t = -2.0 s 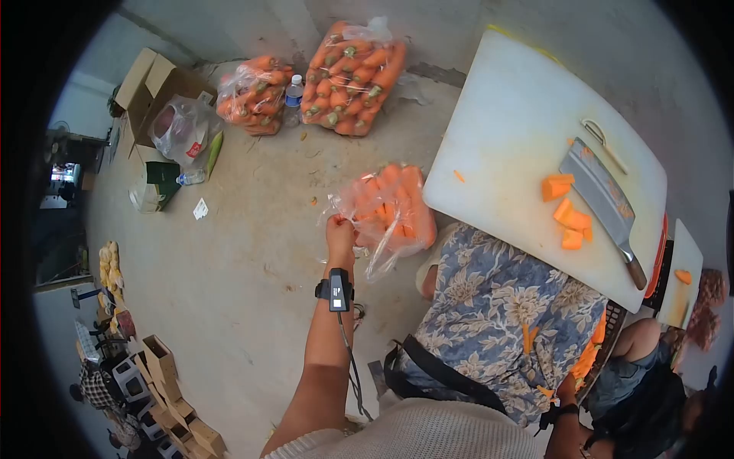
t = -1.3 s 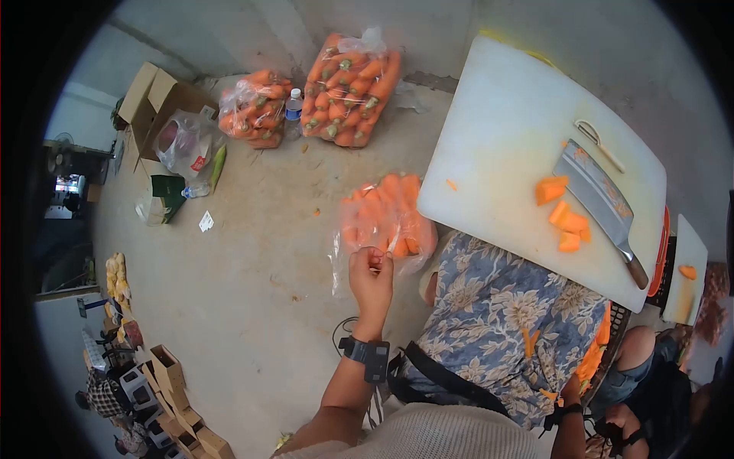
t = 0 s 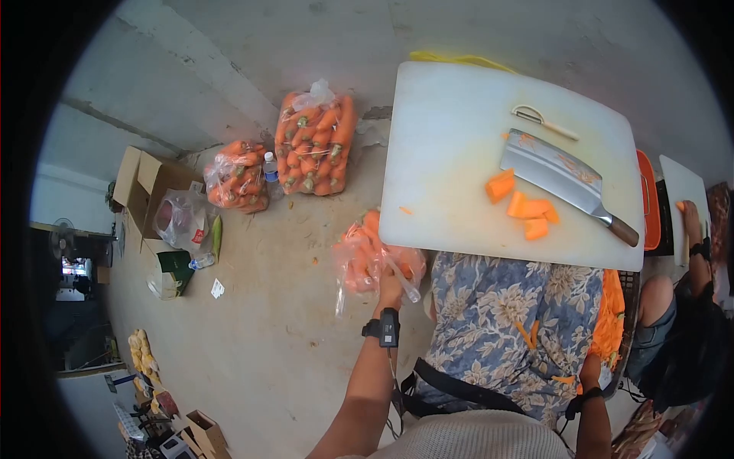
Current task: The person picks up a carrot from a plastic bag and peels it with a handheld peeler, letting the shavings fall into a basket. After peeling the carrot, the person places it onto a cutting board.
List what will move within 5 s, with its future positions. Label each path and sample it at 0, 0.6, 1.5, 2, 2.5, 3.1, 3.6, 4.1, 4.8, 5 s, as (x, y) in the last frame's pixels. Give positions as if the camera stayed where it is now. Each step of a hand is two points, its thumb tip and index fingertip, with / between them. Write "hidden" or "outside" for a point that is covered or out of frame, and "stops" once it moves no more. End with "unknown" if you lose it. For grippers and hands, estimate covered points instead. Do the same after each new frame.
clear plastic bag of carrots: (374, 259) (374, 260) (376, 259) (377, 263) (392, 272) stops
large whole carrot: hidden hidden hidden hidden (390, 271) (348, 331) (613, 349) (600, 341) (598, 337) (598, 335)
gray metal peeler: hidden hidden hidden (613, 358) (531, 352) (597, 372) (608, 383) (635, 356) (617, 330) (617, 323)
left hand: (404, 267)/(403, 262) (417, 263)/(412, 264) (428, 255)/(430, 248) (416, 256)/(419, 261) (386, 280)/(390, 277) (352, 378)/(355, 339) (598, 362)/(605, 342) (595, 338)/(600, 337) (596, 328)/(599, 324) (596, 328)/(598, 323)
right hand: (581, 362)/(587, 360) (578, 356)/(585, 359) (590, 371)/(598, 375) (601, 362)/(617, 349) (533, 375)/(533, 352) (593, 382)/(599, 365) (595, 400)/(601, 390) (625, 357)/(628, 349) (609, 324)/(616, 319) (611, 318)/(614, 313)

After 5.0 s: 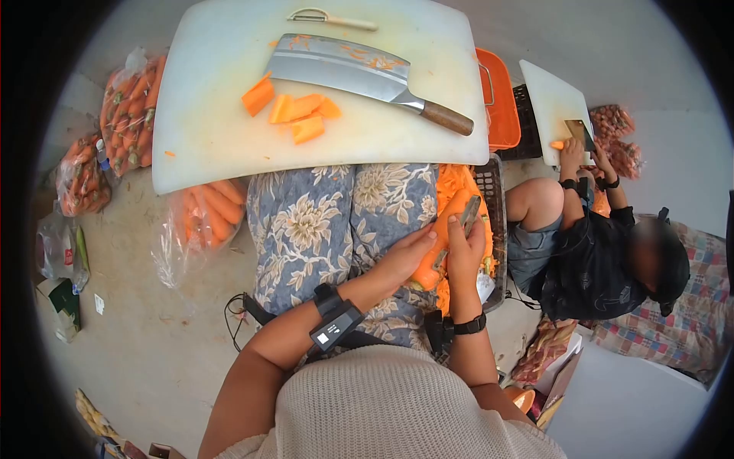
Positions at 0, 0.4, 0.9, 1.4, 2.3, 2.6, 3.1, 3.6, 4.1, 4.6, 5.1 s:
large whole carrot: (442, 241) (442, 253) (439, 259) (436, 262) (425, 261) (426, 255) (435, 260) (436, 262) (438, 256) (429, 258) (433, 260)
gray metal peeler: (464, 224) (468, 209) (475, 201) (481, 204) (455, 232) (456, 222) (469, 197) (471, 204) (488, 248) (455, 225) (468, 197)
left hand: (433, 233)/(440, 227) (434, 242)/(435, 234) (437, 248)/(436, 238) (425, 249)/(433, 247) (426, 241)/(438, 241) (423, 241)/(432, 240) (436, 249)/(436, 243) (433, 256)/(433, 247) (426, 249)/(433, 246) (423, 244)/(431, 241) (430, 248)/(430, 243)
right hand: (453, 220)/(458, 214) (461, 197)/(464, 204) (469, 192)/(470, 199) (483, 196)/(473, 197) (438, 234)/(455, 228) (447, 221)/(458, 220) (462, 192)/(462, 202) (470, 197)/(466, 202) (478, 247)/(483, 232) (444, 226)/(460, 215) (461, 192)/(464, 202)

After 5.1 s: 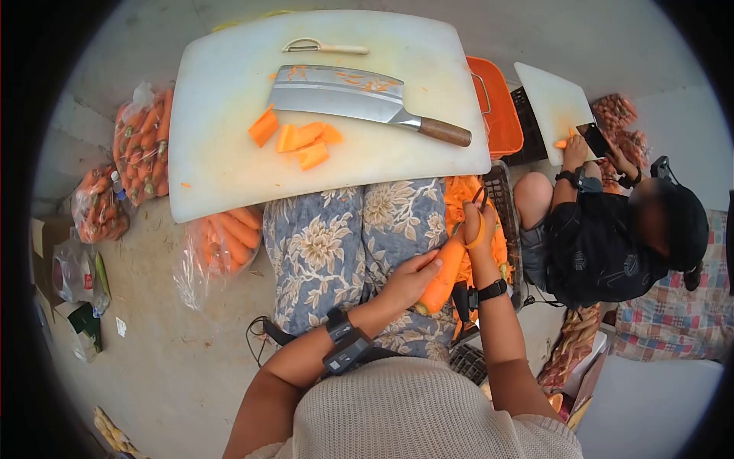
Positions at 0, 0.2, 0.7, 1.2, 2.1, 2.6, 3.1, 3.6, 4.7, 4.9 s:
large whole carrot: (444, 271) (443, 275) (441, 266) (436, 272) (443, 273) (441, 270) (442, 257) (438, 253) (439, 265) (438, 266)
gray metal peeler: (475, 207) (476, 216) (492, 238) (462, 244) (477, 213) (489, 239) (497, 247) (462, 238) (472, 198) (473, 195)
left hand: (439, 260)/(441, 255) (436, 261)/(441, 257) (425, 261)/(442, 257) (431, 257)/(443, 250) (437, 265)/(441, 257) (426, 264)/(442, 259) (425, 259)/(444, 263) (428, 249)/(445, 256) (433, 252)/(444, 263) (432, 254)/(443, 266)
right hand: (468, 202)/(472, 211) (475, 204)/(474, 214) (495, 226)/(490, 229) (450, 249)/(468, 235) (481, 200)/(477, 213) (474, 256)/(483, 252) (483, 254)/(488, 244) (445, 247)/(464, 234) (465, 194)/(464, 204) (466, 190)/(466, 198)

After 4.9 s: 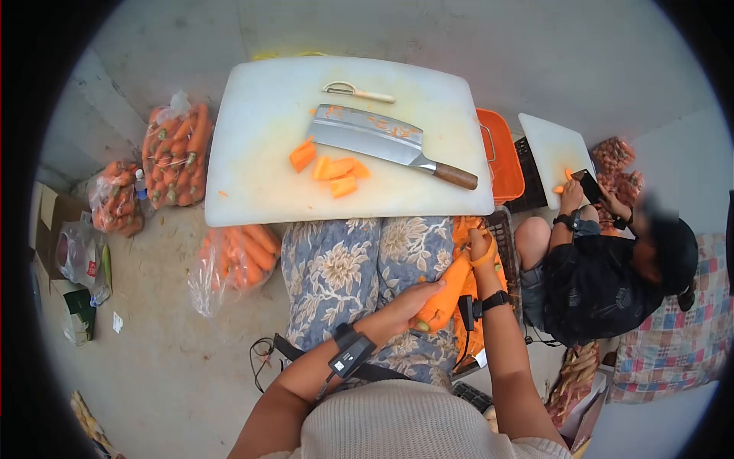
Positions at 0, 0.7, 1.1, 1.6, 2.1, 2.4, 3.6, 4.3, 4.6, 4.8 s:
gray metal peeler: (477, 234) (493, 286) (465, 279) (474, 256) (487, 247) (485, 268) (478, 258) (482, 249) (487, 254) (492, 279)
left hand: (440, 282)/(449, 295) (435, 285)/(449, 292) (438, 285)/(446, 283) (443, 288)/(445, 285) (453, 296)/(454, 293) (443, 292)/(450, 291) (442, 287)/(444, 286) (446, 290)/(448, 290) (442, 290)/(447, 290) (438, 285)/(450, 297)
right hand: (471, 229)/(471, 237) (484, 284)/(484, 281) (450, 281)/(466, 272) (466, 253)/(472, 255) (483, 236)/(482, 244) (481, 263)/(478, 265) (469, 254)/(476, 256) (484, 239)/(486, 257) (491, 246)/(489, 255) (495, 271)/(491, 279)

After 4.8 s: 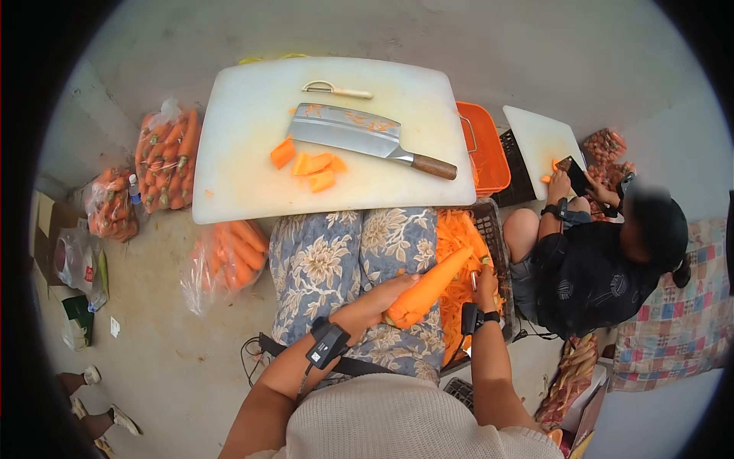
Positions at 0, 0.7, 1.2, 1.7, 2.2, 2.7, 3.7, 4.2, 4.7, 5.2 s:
large whole carrot: (428, 290) (425, 284) (425, 293) (429, 291) (424, 279) (431, 276) (431, 289) stops
gray metal peeler: (479, 272) (438, 269) (453, 239) (468, 228) (473, 278) (447, 274) (469, 239) (467, 273) (449, 277) (453, 259)
right hand: (482, 263)/(478, 271) (423, 276)/(443, 266) (444, 240)/(454, 241) (459, 225)/(458, 233) (474, 267)/(469, 270) (432, 278)/(448, 267) (466, 226)/(467, 234) (467, 261)/(464, 265) (436, 280)/(455, 266) (442, 258)/(454, 251)

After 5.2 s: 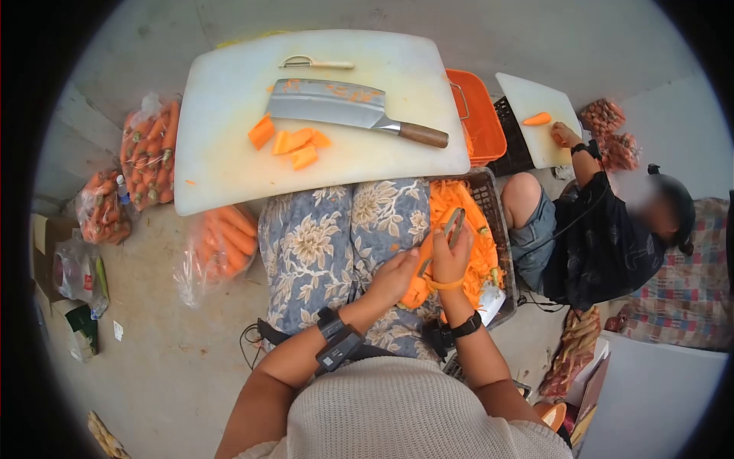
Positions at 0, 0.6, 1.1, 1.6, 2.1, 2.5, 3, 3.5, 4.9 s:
gray metal peeler: (450, 232) (462, 208) (459, 247) (462, 255) (455, 220) (462, 203) (462, 212) (468, 248) (466, 237)
right hand: (437, 231)/(450, 224) (456, 199)/(459, 213) (458, 224)/(451, 225) (447, 257)/(457, 244) (439, 221)/(452, 217) (452, 196)/(458, 203) (458, 204)/(455, 213) (450, 248)/(460, 239) (461, 215)/(458, 220)

